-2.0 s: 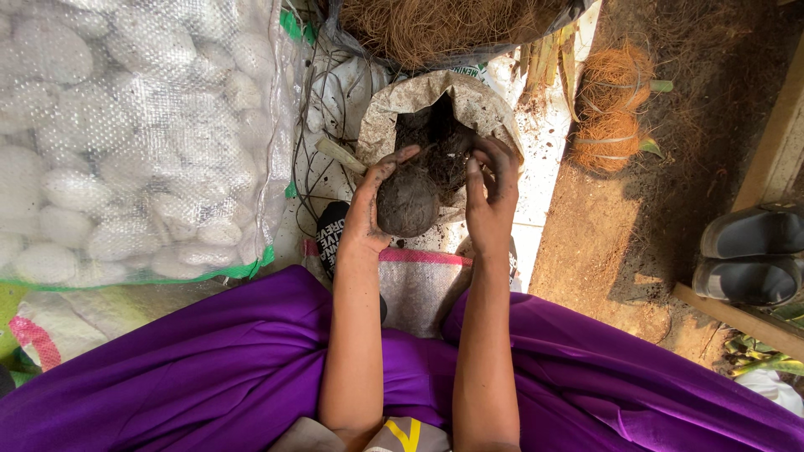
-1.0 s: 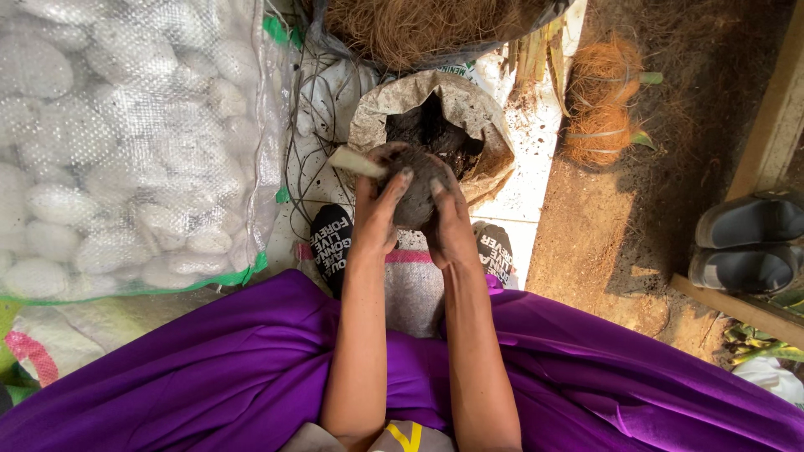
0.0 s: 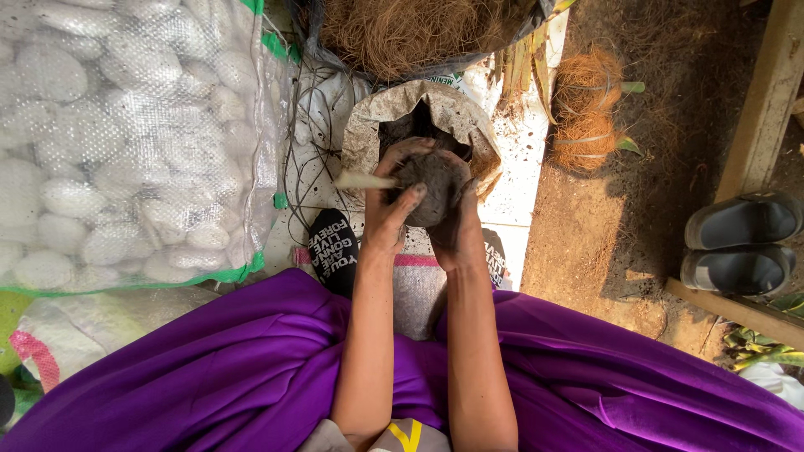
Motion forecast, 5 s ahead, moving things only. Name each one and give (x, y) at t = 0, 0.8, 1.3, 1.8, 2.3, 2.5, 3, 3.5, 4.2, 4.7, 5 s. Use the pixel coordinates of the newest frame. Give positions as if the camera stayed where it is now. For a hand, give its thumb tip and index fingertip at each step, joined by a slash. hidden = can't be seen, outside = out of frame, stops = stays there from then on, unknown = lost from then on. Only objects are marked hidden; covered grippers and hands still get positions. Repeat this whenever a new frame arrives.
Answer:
soil ball with plant stem: (427, 188) (440, 172) (423, 175) (466, 192) (408, 191) (410, 185) (424, 180) (444, 176) (429, 179) (431, 190) (430, 190)
left hand: (432, 187)/(428, 147) (451, 165)/(438, 121) (429, 157)/(421, 128) (476, 165)/(483, 143) (392, 152)/(407, 144) (398, 140)/(411, 138) (404, 140)/(420, 127) (444, 174)/(446, 137) (448, 158)/(445, 142) (423, 143)/(434, 130) (416, 142)/(438, 132)
right hand: (470, 181)/(443, 160) (446, 176)/(472, 132) (434, 186)/(437, 144) (471, 199)/(498, 170) (427, 185)/(440, 162) (435, 174)/(440, 156) (444, 178)/(457, 150) (444, 176)/(455, 155) (463, 167)/(449, 160) (474, 169)/(458, 156) (471, 166)/(467, 156)

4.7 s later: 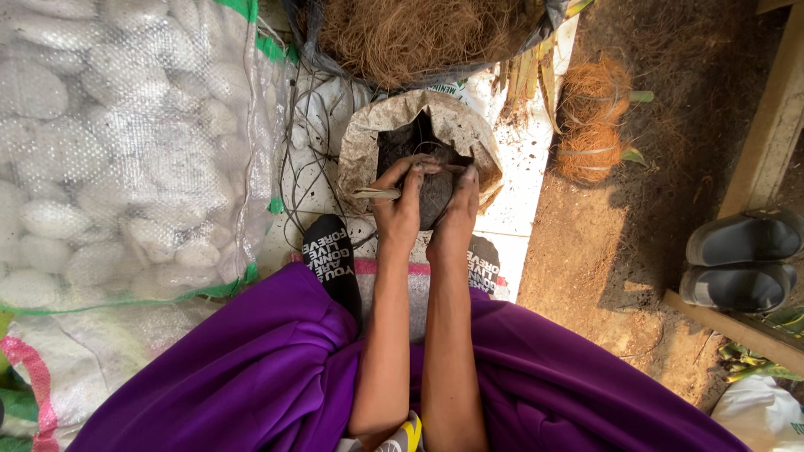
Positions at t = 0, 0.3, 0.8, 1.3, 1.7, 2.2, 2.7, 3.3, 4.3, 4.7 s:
soil ball with plant stem: (431, 195) (430, 195) (436, 207) (435, 198) (440, 208) (435, 203) (442, 207) (447, 219) (460, 204) (447, 202)
left hand: (423, 149)/(436, 135) (416, 150)/(439, 138) (448, 170)/(465, 158) (438, 151)/(440, 141) (428, 156)/(442, 149) (418, 155)/(434, 131) (429, 156)/(449, 150) (439, 184)/(457, 129) (456, 152)/(443, 128) (453, 169)/(455, 159)
right hand: (476, 174)/(460, 159) (472, 172)/(469, 159) (457, 183)/(447, 169) (468, 180)/(453, 177) (487, 182)/(465, 151) (452, 189)/(442, 178) (514, 185)/(464, 147) (473, 193)/(455, 177) (505, 203)/(476, 176) (490, 189)/(474, 152)

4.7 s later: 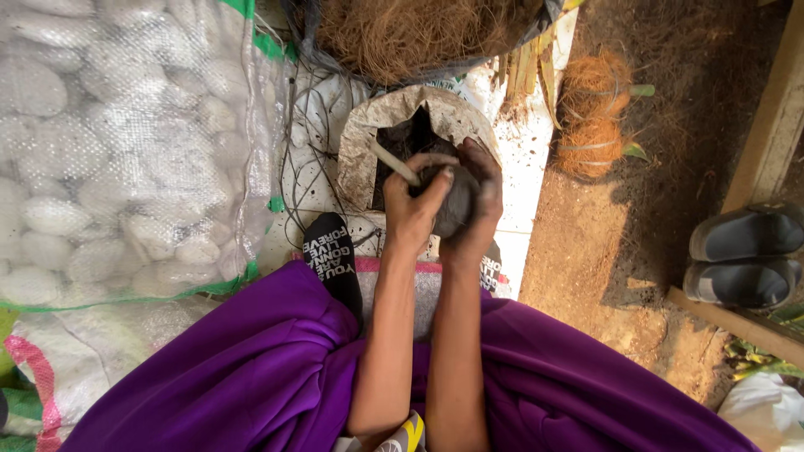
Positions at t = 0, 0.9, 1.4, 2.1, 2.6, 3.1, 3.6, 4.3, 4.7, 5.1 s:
soil ball with plant stem: (447, 200) (445, 204) (441, 199) (436, 195) (441, 189) (437, 192) (429, 195) (428, 199) (436, 204) (438, 210)
left hand: (453, 167)/(456, 157) (446, 179)/(454, 148) (429, 166)/(446, 150) (432, 170)/(419, 127) (429, 164)/(427, 152) (436, 172)/(438, 153) (418, 171)/(428, 156) (414, 175)/(430, 160) (435, 189)/(432, 145) (429, 174)/(414, 118)
right hand: (491, 186)/(474, 149) (479, 186)/(463, 173) (475, 185)/(456, 163) (444, 188)/(449, 156) (461, 184)/(458, 169) (454, 178)/(461, 153) (455, 171)/(448, 158) (447, 176)/(444, 151) (475, 174)/(451, 142) (458, 180)/(444, 175)

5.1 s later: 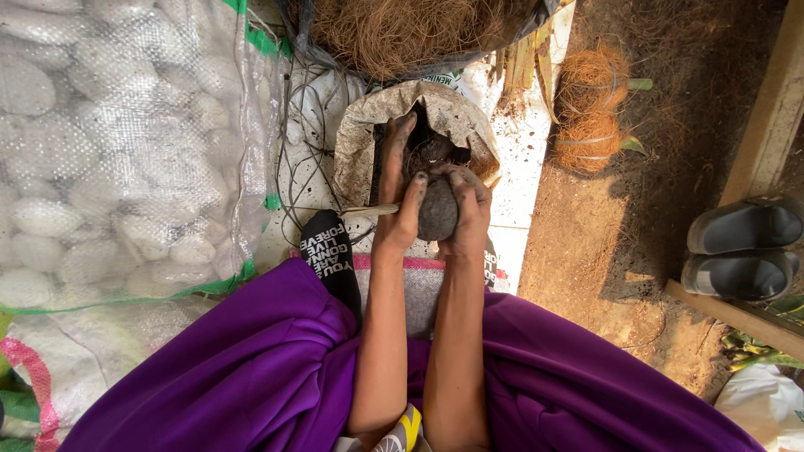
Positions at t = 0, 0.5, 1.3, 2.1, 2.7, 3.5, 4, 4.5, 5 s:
soil ball with plant stem: (436, 206) (430, 195) (439, 205) (448, 193) (436, 193) (433, 199) (451, 210) (447, 198) (452, 208)
left hand: (426, 170)/(411, 113) (426, 157)/(434, 149) (448, 160)/(421, 124) (465, 185)/(456, 146) (445, 170)/(445, 147) (420, 156)/(441, 140) (463, 194)/(472, 155) (438, 151)/(417, 124) (453, 177)/(448, 129)
right hand: (456, 175)/(441, 170) (459, 163)/(452, 157) (456, 170)/(441, 163) (493, 167)/(468, 163) (463, 174)/(451, 162) (489, 174)/(456, 193) (508, 189)/(479, 134) (476, 184)/(461, 163) (514, 182)/(473, 137)

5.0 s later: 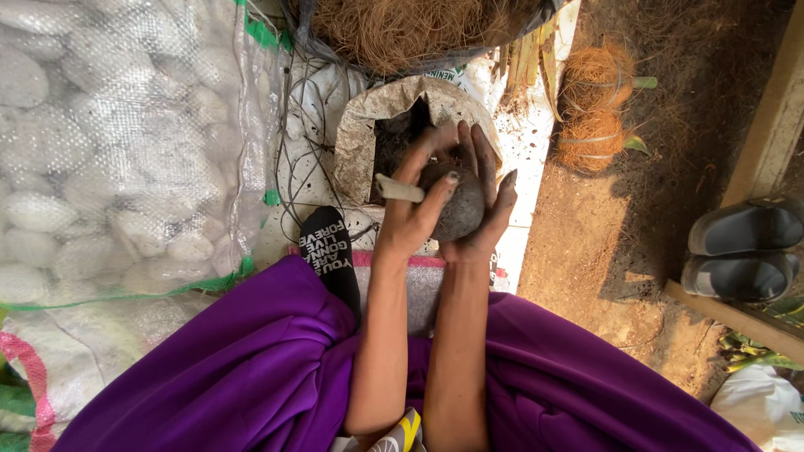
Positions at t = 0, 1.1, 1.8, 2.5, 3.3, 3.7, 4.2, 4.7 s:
soil ball with plant stem: (454, 206) (452, 204) (440, 186) (430, 182) (440, 198) (438, 190) (449, 192) (444, 197)
left hand: (455, 175)/(451, 126) (442, 164)/(444, 123) (466, 184)/(451, 141) (403, 158)/(409, 140) (423, 167)/(425, 127) (417, 155)/(425, 143) (449, 167)/(454, 154) (440, 167)/(443, 133)
right hand: (517, 181)/(475, 135) (513, 179)/(460, 140) (473, 165)/(463, 140) (443, 178)/(453, 138) (484, 169)/(449, 150) (494, 184)/(458, 168) (511, 175)/(475, 137) (474, 173)/(446, 147)

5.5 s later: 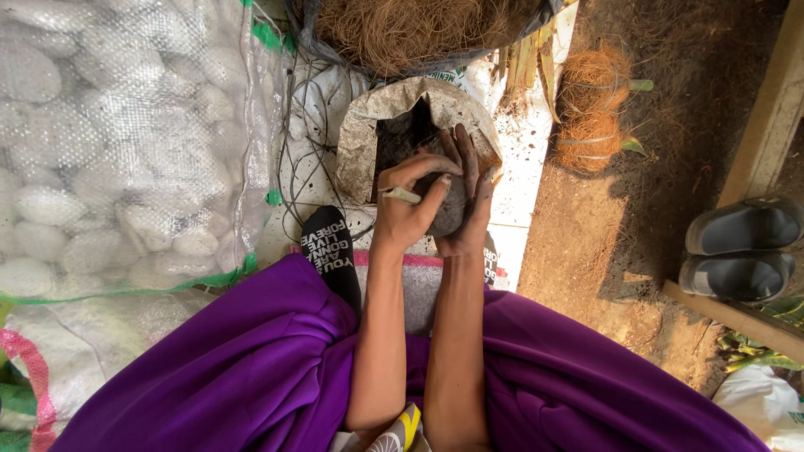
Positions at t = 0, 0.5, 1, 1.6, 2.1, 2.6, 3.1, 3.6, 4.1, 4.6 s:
soil ball with plant stem: (441, 203) (439, 195) (450, 202) (436, 198) (442, 198) (445, 199) (430, 197) (449, 190) (427, 193) (441, 201)
left hand: (448, 176)/(457, 167) (418, 151)/(429, 136) (454, 170)/(451, 128) (433, 160)/(449, 150) (437, 157)/(418, 117) (438, 158)/(457, 146) (408, 148)/(395, 112) (446, 161)/(460, 146) (412, 164)/(434, 146) (434, 169)/(423, 121)
right hand: (491, 180)/(462, 133) (490, 193)/(440, 178) (501, 183)/(458, 147) (518, 172)/(475, 123) (473, 178)/(455, 165) (523, 180)/(476, 133) (459, 180)/(441, 164) (503, 169)/(450, 147) (484, 174)/(469, 127) (470, 171)/(444, 162)

